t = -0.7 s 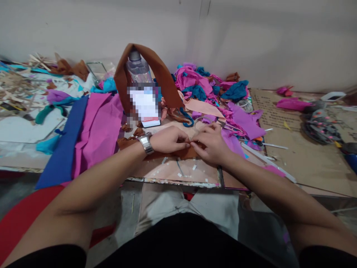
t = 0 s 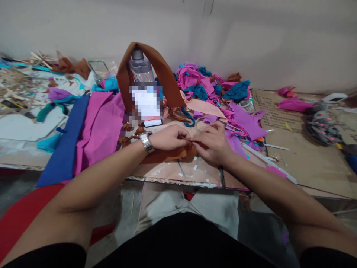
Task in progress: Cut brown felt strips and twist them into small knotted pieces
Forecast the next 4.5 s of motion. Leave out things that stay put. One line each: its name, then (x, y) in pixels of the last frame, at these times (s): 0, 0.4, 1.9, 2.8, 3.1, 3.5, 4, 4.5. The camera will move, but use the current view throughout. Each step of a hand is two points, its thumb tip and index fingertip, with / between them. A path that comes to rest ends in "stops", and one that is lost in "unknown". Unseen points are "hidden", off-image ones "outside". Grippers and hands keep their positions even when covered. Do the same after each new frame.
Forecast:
brown felt strip: (178, 153) (179, 152) (178, 153) (177, 152) (177, 146) (177, 140) (177, 148) (180, 151)
left hand: (189, 143)/(189, 146) (191, 143)/(189, 146) (192, 143)/(191, 144) (192, 141)/(190, 143) (186, 136)/(186, 138) (181, 133)/(176, 134) (186, 142)/(183, 133) (189, 143)/(184, 146)
right hand: (194, 142)/(191, 142) (195, 142)/(191, 142) (196, 141)/(193, 141) (196, 139)/(194, 139) (198, 138)/(198, 139) (203, 134)/(204, 136) (198, 139)/(198, 141) (194, 142)/(194, 144)

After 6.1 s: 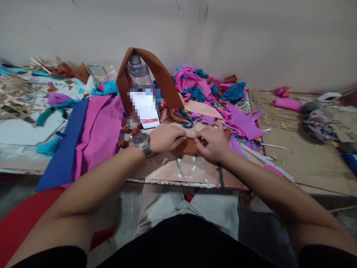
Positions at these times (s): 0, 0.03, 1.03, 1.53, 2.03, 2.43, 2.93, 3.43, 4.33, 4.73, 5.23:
left hand: (185, 138)/(181, 140) (184, 137)/(180, 139) (156, 127)/(155, 130) (154, 131)/(154, 130) (193, 141)/(188, 142) (178, 138)/(175, 141) (174, 136)/(181, 135) (193, 140)/(188, 144) (191, 139)/(188, 143) (189, 139)/(187, 143) (193, 138)/(188, 142)

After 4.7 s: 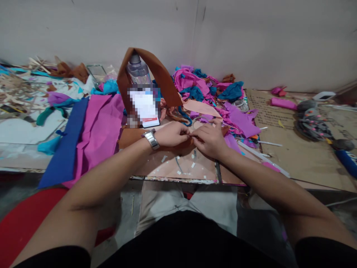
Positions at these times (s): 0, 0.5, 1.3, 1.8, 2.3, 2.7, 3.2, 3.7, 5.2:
left hand: (188, 137)/(186, 141) (192, 136)/(187, 140) (189, 135)/(189, 137) (186, 133)/(183, 134) (187, 138)/(189, 139) stops

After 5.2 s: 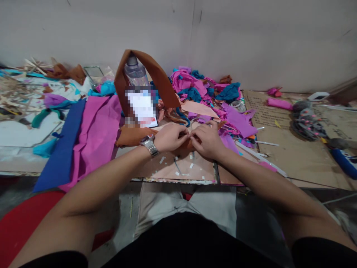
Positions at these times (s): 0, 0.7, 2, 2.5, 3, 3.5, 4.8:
brown felt strip: (178, 151) (180, 152) (180, 147) (180, 150) (180, 143) (181, 151) (177, 151)
left hand: (189, 136)/(186, 139) (189, 137)/(188, 138) (182, 137)/(183, 138) (190, 137)/(186, 140) (185, 132)/(183, 133) (187, 137)/(186, 140) (183, 139)/(184, 142)

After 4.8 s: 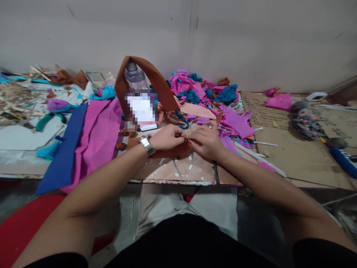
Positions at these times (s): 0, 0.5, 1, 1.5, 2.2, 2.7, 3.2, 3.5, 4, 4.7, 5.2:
left hand: (182, 140)/(183, 143) (185, 138)/(183, 142) (188, 138)/(184, 143) (188, 139)/(186, 142) (189, 139)/(187, 140) (188, 141)/(188, 142) (185, 143)/(186, 144) (185, 144)/(185, 145) (187, 142)/(184, 144) (189, 139)/(187, 143) (189, 140)/(188, 141)

